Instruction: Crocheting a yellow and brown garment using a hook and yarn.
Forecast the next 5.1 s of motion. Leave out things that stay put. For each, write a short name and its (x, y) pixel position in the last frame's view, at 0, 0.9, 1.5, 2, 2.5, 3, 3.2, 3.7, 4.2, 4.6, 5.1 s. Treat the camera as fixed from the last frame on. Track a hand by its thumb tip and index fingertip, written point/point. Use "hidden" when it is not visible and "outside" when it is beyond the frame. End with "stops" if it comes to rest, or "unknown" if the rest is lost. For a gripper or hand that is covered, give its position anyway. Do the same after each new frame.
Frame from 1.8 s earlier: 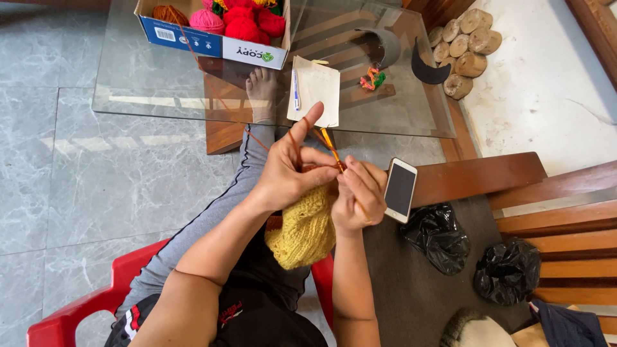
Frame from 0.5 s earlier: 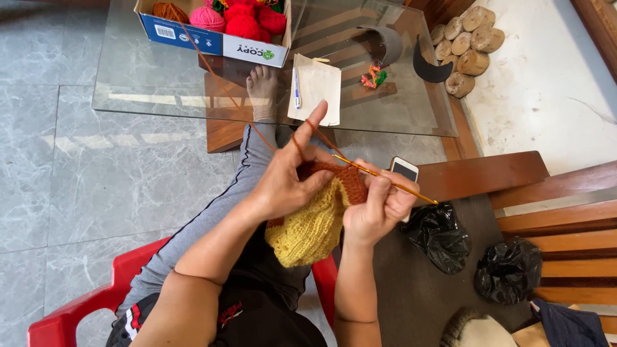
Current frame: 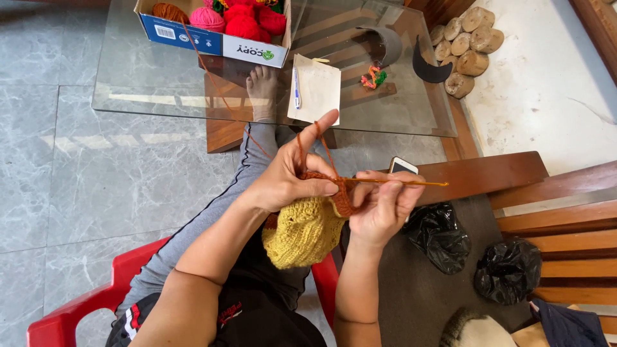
gold crochet hook: (390, 181) (360, 187) (393, 181) (370, 203) (391, 204) (362, 181) (355, 185) (397, 204) (356, 187) (349, 182) (387, 196)
left hand: (336, 193)/(333, 117) (348, 189)/(335, 115) (336, 180)/(340, 127) (337, 164)/(336, 126) (340, 175)/(336, 122) (346, 177)/(333, 120) (346, 175)/(318, 106) (331, 178)/(326, 116) (345, 186)/(335, 124) (340, 181)/(331, 117) (323, 180)/(338, 134)
right hand: (399, 184)/(396, 181) (353, 183)/(359, 186) (403, 182)/(396, 178) (363, 189)/(365, 190) (387, 202)/(391, 198) (356, 176)/(364, 180) (343, 176)/(351, 181) (396, 198)/(398, 201) (345, 180)/(353, 184) (343, 184)/(350, 184) (386, 196)/(385, 196)

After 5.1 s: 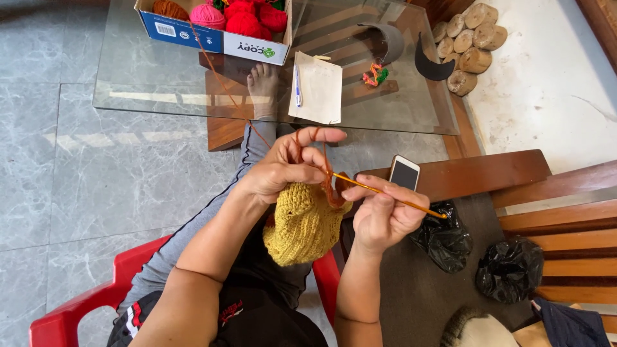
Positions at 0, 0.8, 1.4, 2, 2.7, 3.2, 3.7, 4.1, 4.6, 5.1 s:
yellow and brown crochet piece: (304, 221) (306, 222) (311, 225) (295, 231) (291, 237) (293, 235) (297, 232) (295, 234) (299, 232) (297, 238)
gold crochet hook: (389, 195) (400, 204) (405, 204) (379, 168) (386, 175) (384, 173) (370, 187) (374, 170) (391, 184) (346, 195)
left hand: (325, 178)/(340, 131) (330, 181)/(342, 136) (327, 216)/(344, 137) (321, 175)/(316, 94) (330, 189)/(340, 123) (336, 173)/(317, 102) (338, 178)/(310, 97) (335, 187)/(329, 112) (332, 172)/(323, 107) (326, 159)/(317, 112)
right hand: (388, 195)/(387, 194) (400, 206)/(403, 204) (407, 204)/(410, 204) (384, 166)/(382, 166) (396, 176)/(393, 176) (393, 174)/(390, 173) (361, 177)/(362, 184) (380, 172)/(382, 170) (396, 180)/(394, 181) (337, 185)/(339, 185)

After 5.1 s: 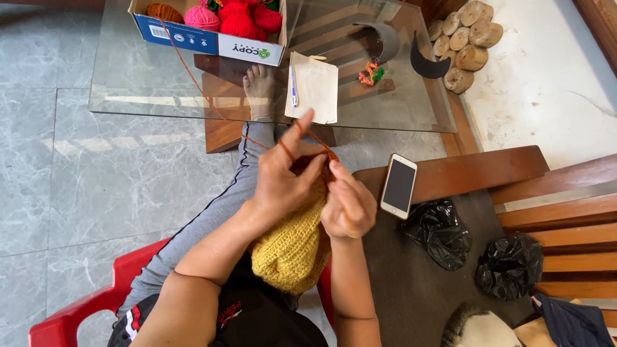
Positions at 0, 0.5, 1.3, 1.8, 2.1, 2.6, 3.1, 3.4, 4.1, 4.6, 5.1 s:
gold crochet hook: (340, 195) (383, 204) (337, 169) (387, 196) (349, 182) (382, 197) (390, 192) (357, 181) (369, 183) (386, 194) (336, 179)
left hand: (320, 159)/(310, 112) (325, 177)/(317, 114) (338, 176)/(312, 104) (329, 173)/(327, 124) (340, 183)/(328, 121) (321, 178)/(330, 124) (320, 183)/(338, 143) (341, 194)/(334, 123) (327, 185)/(325, 121) (326, 178)/(325, 126) (328, 173)/(318, 118)
right hand: (331, 185)/(334, 184) (378, 205)/(381, 200) (330, 179)/(335, 180) (391, 196)/(392, 195) (340, 178)/(347, 179) (380, 196)/(380, 193) (400, 195)/(397, 191) (357, 181)/(360, 182) (369, 184)/(372, 180) (391, 192)/(385, 190) (330, 181)/(329, 181)

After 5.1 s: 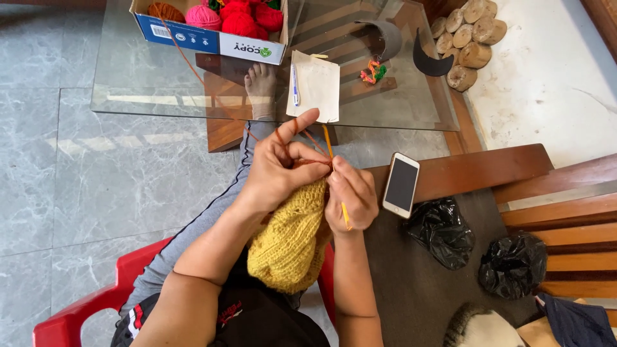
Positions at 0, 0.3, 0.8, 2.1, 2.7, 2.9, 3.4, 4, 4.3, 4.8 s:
gold crochet hook: (336, 176) (371, 196) (357, 187) (364, 191) (346, 183) (340, 177) (385, 201) (361, 185) (377, 187) (393, 189)
left hand: (329, 170)/(318, 115) (328, 176)/(328, 125) (340, 179)/(335, 126) (340, 193)/(329, 118) (336, 178)/(305, 100) (335, 185)/(319, 110) (325, 179)/(314, 104) (341, 188)/(324, 111) (334, 184)/(336, 126) (331, 173)/(331, 127)
right hand: (331, 178)/(329, 178) (368, 194)/(364, 193) (348, 179)/(355, 182) (359, 191)/(364, 189) (336, 183)/(336, 186) (340, 188)/(341, 189) (388, 203)/(389, 202) (357, 182)/(362, 183) (378, 185)/(383, 183) (404, 192)/(400, 188)

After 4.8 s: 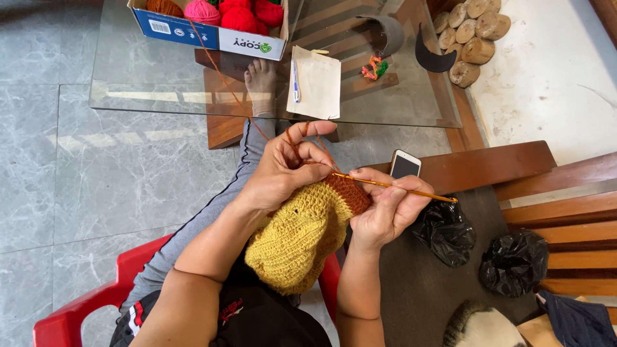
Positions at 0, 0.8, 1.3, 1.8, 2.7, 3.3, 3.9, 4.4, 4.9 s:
gold crochet hook: (394, 187) (368, 190) (381, 190) (382, 190) (355, 188) (354, 181) (362, 179) (392, 195) (352, 178)
left hand: (332, 171)/(332, 123) (333, 178)/(331, 120) (341, 185)/(336, 127) (313, 147)/(311, 93) (342, 178)/(322, 108) (336, 175)/(316, 106) (334, 173)/(320, 108) (329, 172)/(333, 128) (343, 177)/(332, 114)
right hand: (406, 190)/(402, 186) (364, 194)/(367, 194) (380, 187)/(390, 191) (380, 191)/(389, 193) (350, 192)/(361, 194) (350, 183)/(359, 183) (362, 181)/(365, 181) (401, 199)/(403, 198) (345, 181)/(352, 183)

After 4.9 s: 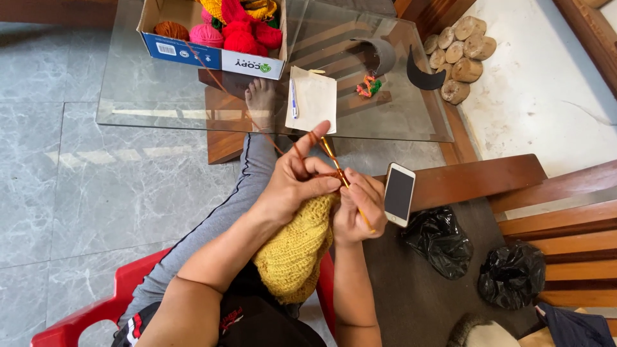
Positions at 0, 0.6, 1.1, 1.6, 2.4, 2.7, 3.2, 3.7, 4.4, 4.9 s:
gold crochet hook: (348, 186) (390, 204) (382, 185) (381, 190) (365, 181) (375, 182) (381, 191) (352, 191) (377, 189) (373, 190)
left hand: (340, 184)/(328, 127) (316, 191)/(331, 163) (328, 183)/(329, 172) (327, 207)/(347, 140) (332, 186)/(335, 136) (327, 187)/(334, 145) (325, 182)/(326, 142) (323, 176)/(323, 140) (328, 185)/(329, 170) (309, 195)/(334, 123)
right hand: (341, 189)/(348, 190) (398, 207)/(400, 206) (391, 186)/(391, 184) (391, 189)/(389, 186) (368, 186)/(378, 190) (387, 181)/(389, 180) (384, 185)/(391, 190) (345, 188)/(356, 196) (379, 191)/(387, 190) (380, 191)/(387, 190)

